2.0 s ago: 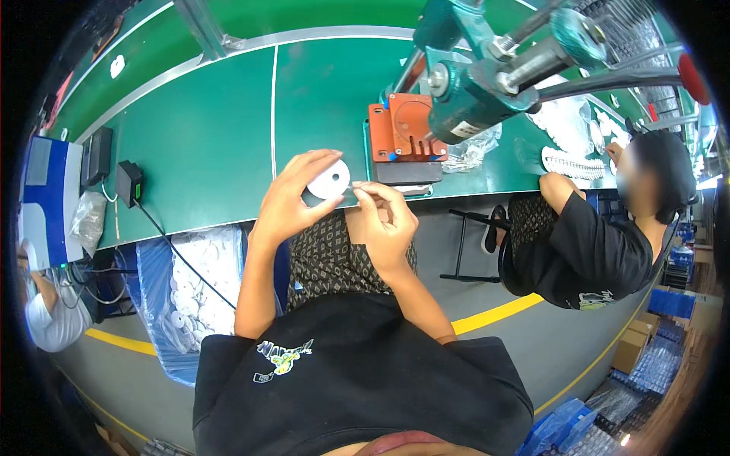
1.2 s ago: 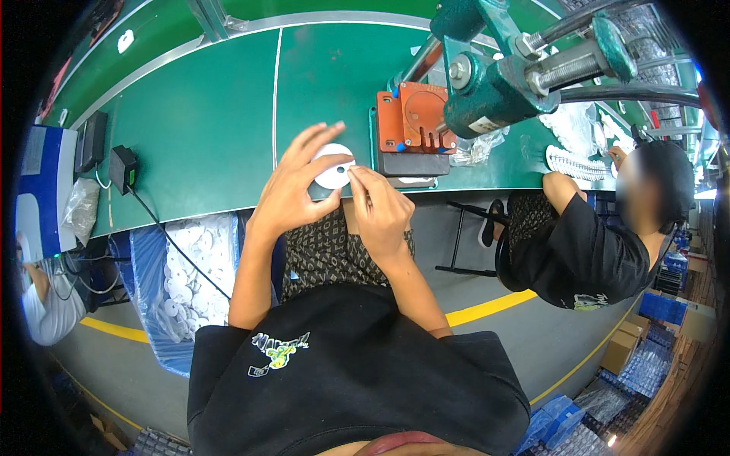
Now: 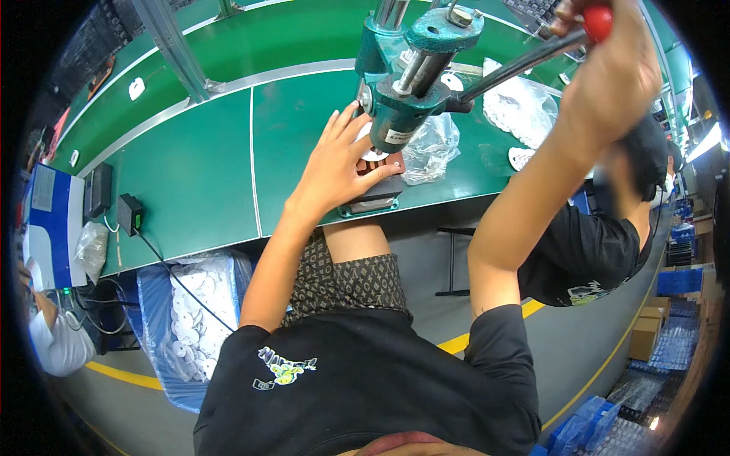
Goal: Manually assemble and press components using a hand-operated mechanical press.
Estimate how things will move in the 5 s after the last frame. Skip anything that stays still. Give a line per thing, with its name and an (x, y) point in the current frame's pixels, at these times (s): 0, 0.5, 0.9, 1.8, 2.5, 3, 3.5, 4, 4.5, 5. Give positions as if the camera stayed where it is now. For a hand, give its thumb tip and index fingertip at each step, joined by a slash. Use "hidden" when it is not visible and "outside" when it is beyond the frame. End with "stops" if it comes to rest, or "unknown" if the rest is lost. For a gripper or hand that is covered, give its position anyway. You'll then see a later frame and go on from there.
press lever with red knob: (534, 57) (493, 189) (497, 181) outside stops
white plastic disc with prongs: (373, 141) (374, 144) (371, 141) (366, 173) (475, 97) (445, 86) (451, 81) stops
left hand: (394, 170)/(382, 131) (389, 174)/(383, 132) (380, 171)/(378, 130) (367, 191)/(367, 162) (272, 304)/(269, 288) (277, 312)/(274, 293) (282, 294)/(281, 282) (276, 321)/(268, 308) (181, 295)/(184, 290) (195, 324)/(190, 319)
right hand: (642, 19)/(597, 3) (536, 319)/(489, 305) (562, 311)/(515, 298) (496, 143)/(556, 115) (457, 99)/(481, 94) (429, 88)/(449, 85) (440, 77)/(459, 77) (361, 256)/(361, 252) (303, 284)/(302, 278) (301, 286)/(300, 283)

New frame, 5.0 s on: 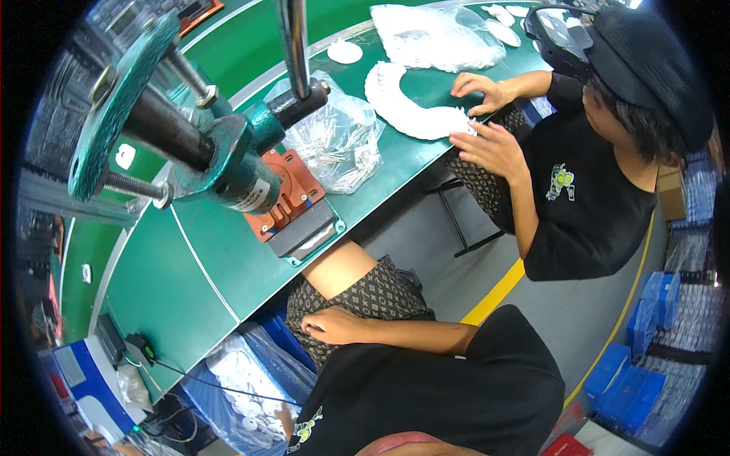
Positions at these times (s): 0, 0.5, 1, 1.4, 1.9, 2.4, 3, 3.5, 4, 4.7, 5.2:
handful of white plastic discs: hidden hidden (262, 371) (261, 368) (259, 366) (258, 364) (252, 367) (247, 382) (222, 428) (116, 350) (140, 285)
left hand: (252, 396)/(246, 394) (287, 370)/(283, 376) (267, 359)/(267, 379) (269, 357)/(264, 359) (269, 353)/(262, 353) (267, 361)/(264, 358) (263, 366)/(260, 366) (254, 374)/(251, 377) (224, 425)/(218, 425) (128, 361)/(124, 351) (149, 296)/(139, 273)
right hand: (308, 331)/(307, 328) (317, 323)/(314, 320) (319, 318)/(316, 317) (320, 318)/(317, 317) (317, 323)/(314, 322) (318, 304)/(313, 301) (314, 274)/(311, 277) (330, 274)/(329, 278) (322, 290)/(326, 289) (311, 297)/(317, 295) (342, 278)/(337, 274)

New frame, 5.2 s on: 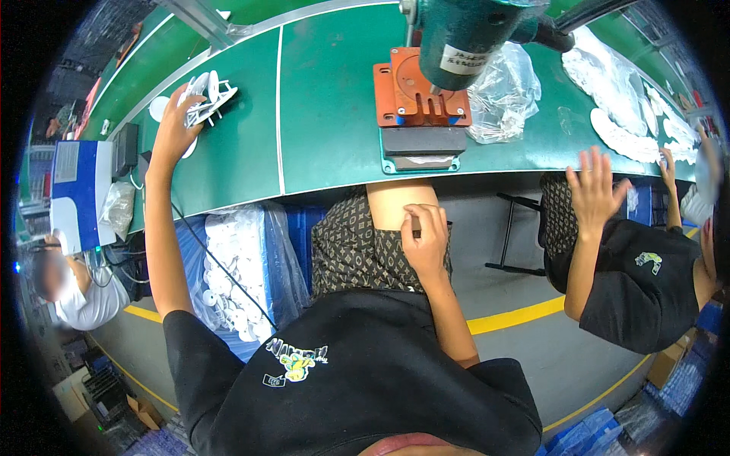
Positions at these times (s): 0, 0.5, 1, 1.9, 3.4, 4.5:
left hand: (197, 123)/(201, 95) (190, 140)/(182, 104) (151, 236)/(149, 233) (193, 242)/(189, 240) (244, 246)/(240, 240) (242, 299)/(227, 290)
right hand: (408, 216)/(408, 209) (401, 211)/(403, 205) (404, 213)/(409, 202) (385, 206)/(409, 185) (391, 206)/(413, 185) (393, 206)/(412, 185)

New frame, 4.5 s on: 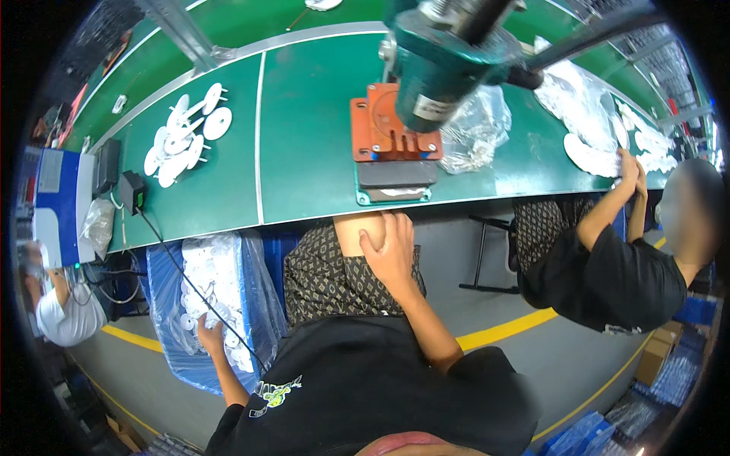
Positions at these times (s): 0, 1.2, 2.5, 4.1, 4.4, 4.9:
handful of white plastic discs: (209, 321) (203, 104) (211, 105) stops
white plastic disc with prongs: hidden (318, 267) (351, 236) (293, 186) (303, 191) (292, 191)
small metal pin: hidden hidden hidden (457, 163) (322, 191) hidden
left hand: (219, 325)/(203, 315) (228, 113)/(206, 88) (364, 261)/(352, 216) (299, 199)/(290, 158) (313, 210)/(307, 161) (303, 210)/(294, 161)
right hand: (365, 234)/(384, 213) (309, 277)/(328, 237) (365, 242)/(357, 219) (471, 166)/(467, 157) (334, 198)/(337, 191) (334, 244)/(327, 238)

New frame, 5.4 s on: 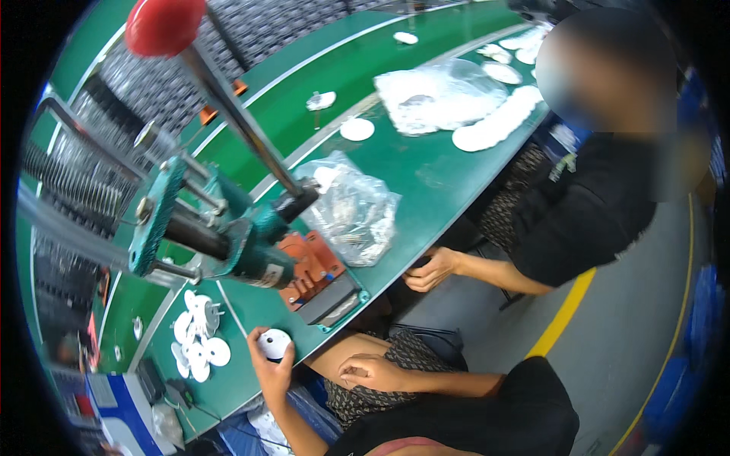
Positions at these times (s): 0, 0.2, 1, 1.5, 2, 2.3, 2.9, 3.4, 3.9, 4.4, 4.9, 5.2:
press lever with red knob: (222, 97) (222, 97) (222, 97) (222, 97) (222, 97) (222, 97) (222, 97) (222, 97) (222, 97) (222, 97) (353, 136) (416, 258)
white plastic disc with prongs: (275, 344) (277, 340) (285, 344) (288, 339) (289, 343) (289, 343) (281, 344) (265, 333) (266, 309) (307, 263) (307, 267) (316, 262)
left hand: (290, 347)/(264, 330) (288, 341)/(269, 326) (280, 338)/(268, 327) (304, 338)/(273, 325) (304, 344)/(279, 326) (304, 344)/(279, 327) (299, 346)/(269, 323) (273, 344)/(265, 325) (272, 325)/(267, 307) (325, 285)/(305, 256) (327, 276)/(300, 257) (333, 275)/(303, 250)
right hand: (343, 378)/(341, 373) (343, 371)/(343, 365) (350, 354)/(350, 347) (295, 329)/(287, 320) (293, 329)/(289, 325) (294, 331)/(288, 326) (287, 343)/(280, 334) (283, 350)/(277, 334) (333, 351)/(326, 351) (401, 311)/(398, 308) (299, 44)/(311, 41) (504, 358)/(470, 337)

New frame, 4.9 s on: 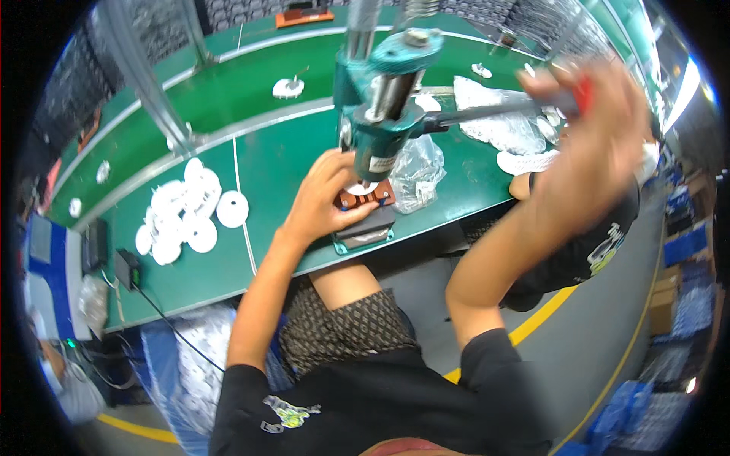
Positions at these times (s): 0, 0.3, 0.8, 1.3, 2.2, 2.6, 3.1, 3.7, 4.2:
press lever with red knob: (513, 108) (484, 212) outside outside stops
white plastic disc with prongs: (362, 184) (370, 183) (340, 170) (360, 289) (434, 109) (435, 109) (442, 108) stops
white plastic disc with prongs: (233, 209) (233, 209) (233, 209) (233, 209) (233, 209) (252, 207) (253, 201) (303, 231) (308, 234)
small metal pin: hidden hidden hidden hidden hidden hidden hidden (430, 190) (368, 239)
left hand: (374, 201)/(363, 171) (378, 203)/(368, 166) (339, 196)/(342, 157) (367, 314)/(355, 274) (253, 241)/(235, 222) (256, 241)/(243, 216) (258, 213)/(236, 182) (311, 248)/(291, 213) (318, 252)/(306, 214)
right hand: (603, 84)/(588, 75) (540, 303)/(521, 280) (502, 8)/(564, 5) (368, 306)/(395, 296) (425, 115)/(437, 106) (431, 112)/(442, 104) (397, 176)/(400, 165) (427, 191)/(433, 183) (372, 246)/(384, 231)

